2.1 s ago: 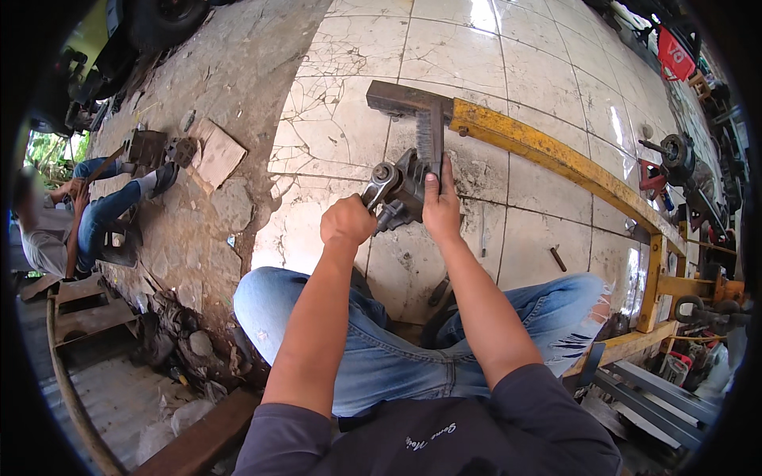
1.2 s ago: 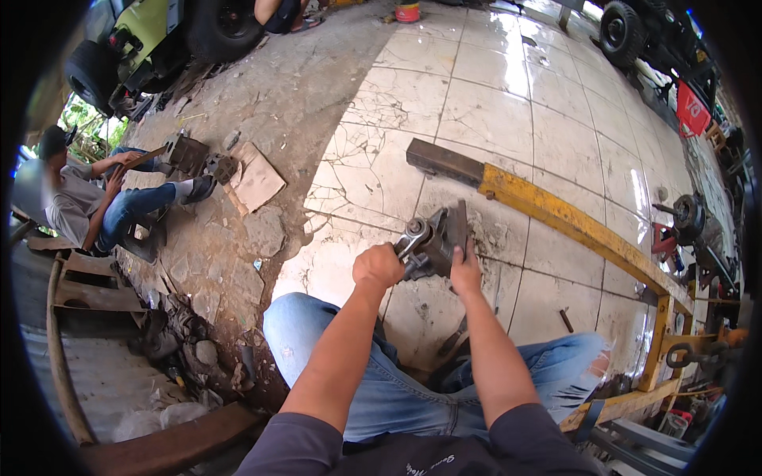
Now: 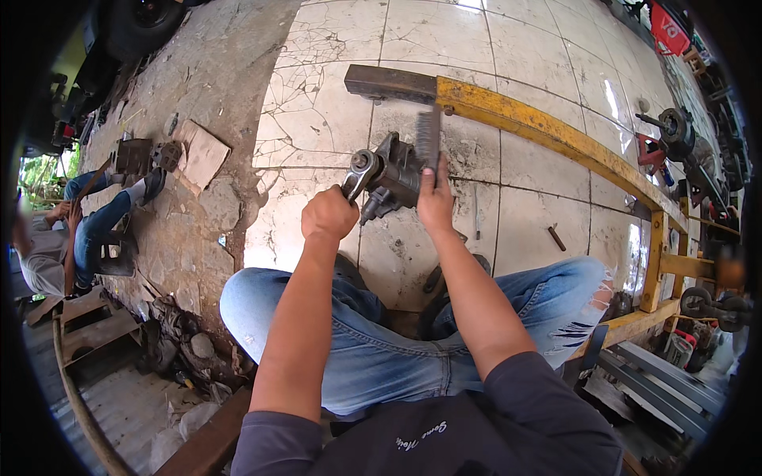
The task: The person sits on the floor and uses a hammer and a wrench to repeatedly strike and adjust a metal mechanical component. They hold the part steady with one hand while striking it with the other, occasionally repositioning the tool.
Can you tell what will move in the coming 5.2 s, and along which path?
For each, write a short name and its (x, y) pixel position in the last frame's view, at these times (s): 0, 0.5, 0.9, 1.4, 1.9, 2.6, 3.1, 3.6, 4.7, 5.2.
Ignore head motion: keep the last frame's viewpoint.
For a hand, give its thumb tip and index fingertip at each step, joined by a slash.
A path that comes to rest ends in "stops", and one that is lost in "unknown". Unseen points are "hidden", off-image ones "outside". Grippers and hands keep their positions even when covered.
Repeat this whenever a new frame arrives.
wire brush: (431, 145) (438, 177) (448, 161) (429, 179) (446, 208) (424, 174) (446, 194) (442, 169) (409, 151) (446, 188)
left hand: (350, 205)/(340, 201) (356, 200)/(344, 197) (351, 203)/(339, 201) (351, 201)/(339, 200) (351, 204)/(340, 201) (379, 216)/(369, 222) (380, 213)/(366, 220) (372, 212)/(353, 218) (349, 199)/(339, 198) (344, 200)/(335, 199)
right hand: (427, 174)/(443, 158) (444, 183)/(457, 174) (439, 182)/(454, 169) (433, 197)/(446, 185) (440, 211)/(452, 207) (425, 204)/(439, 187) (436, 202)/(446, 196) (431, 191)/(444, 181) (419, 176)/(432, 148) (445, 208)/(462, 194)

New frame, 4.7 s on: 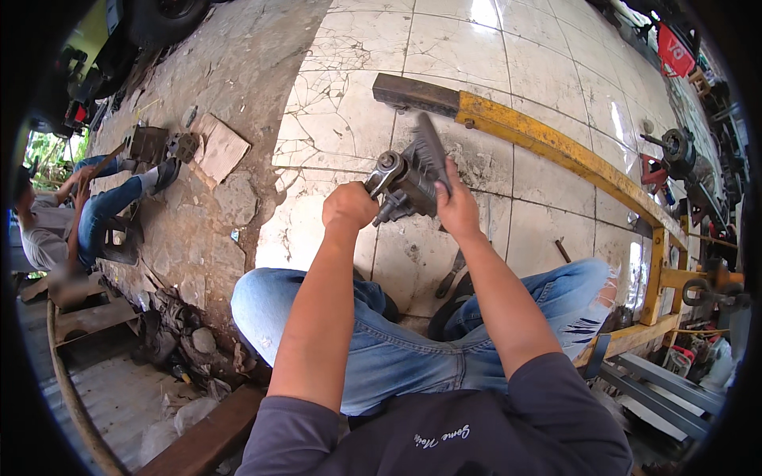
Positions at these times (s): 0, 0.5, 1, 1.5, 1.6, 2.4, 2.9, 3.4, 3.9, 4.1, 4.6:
wire brush: (432, 155) (462, 194) (452, 221) (442, 231) stops
thin metal pick tool: (488, 224) (488, 224) (488, 224) (484, 209) (490, 204) (451, 161) (463, 158) (436, 187) (436, 181) (427, 175) (432, 171)
left hand: (370, 198)/(359, 197) (365, 199)/(355, 198) (352, 182)/(344, 178) (347, 179)/(342, 177) (347, 176)/(343, 175) (359, 197)/(348, 153) (366, 195)/(352, 153) (372, 192)/(357, 151) (364, 193)/(349, 153) stops
right hand: (438, 180)/(451, 155) (459, 214)/(475, 202) (455, 242)/(462, 226) (483, 224)/(491, 222) (482, 215)/(490, 213) (437, 165)/(433, 160) (445, 155)/(441, 150) (438, 194)/(432, 166) (431, 191)/(434, 169) (421, 190)/(420, 168) (445, 187)/(430, 169)

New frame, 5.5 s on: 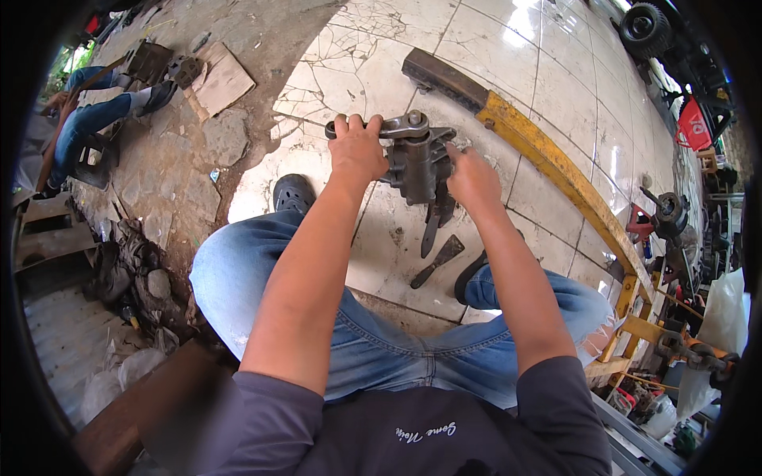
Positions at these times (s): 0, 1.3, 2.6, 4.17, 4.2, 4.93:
thin metal pick tool: (454, 155) (452, 160) (490, 151) (448, 166) (449, 166) (455, 156)
right hand: (457, 174)/(448, 150) (463, 173)/(452, 157) (483, 171)/(480, 151) (447, 174)/(452, 153) (445, 173)/(451, 152) (455, 165)/(455, 149)

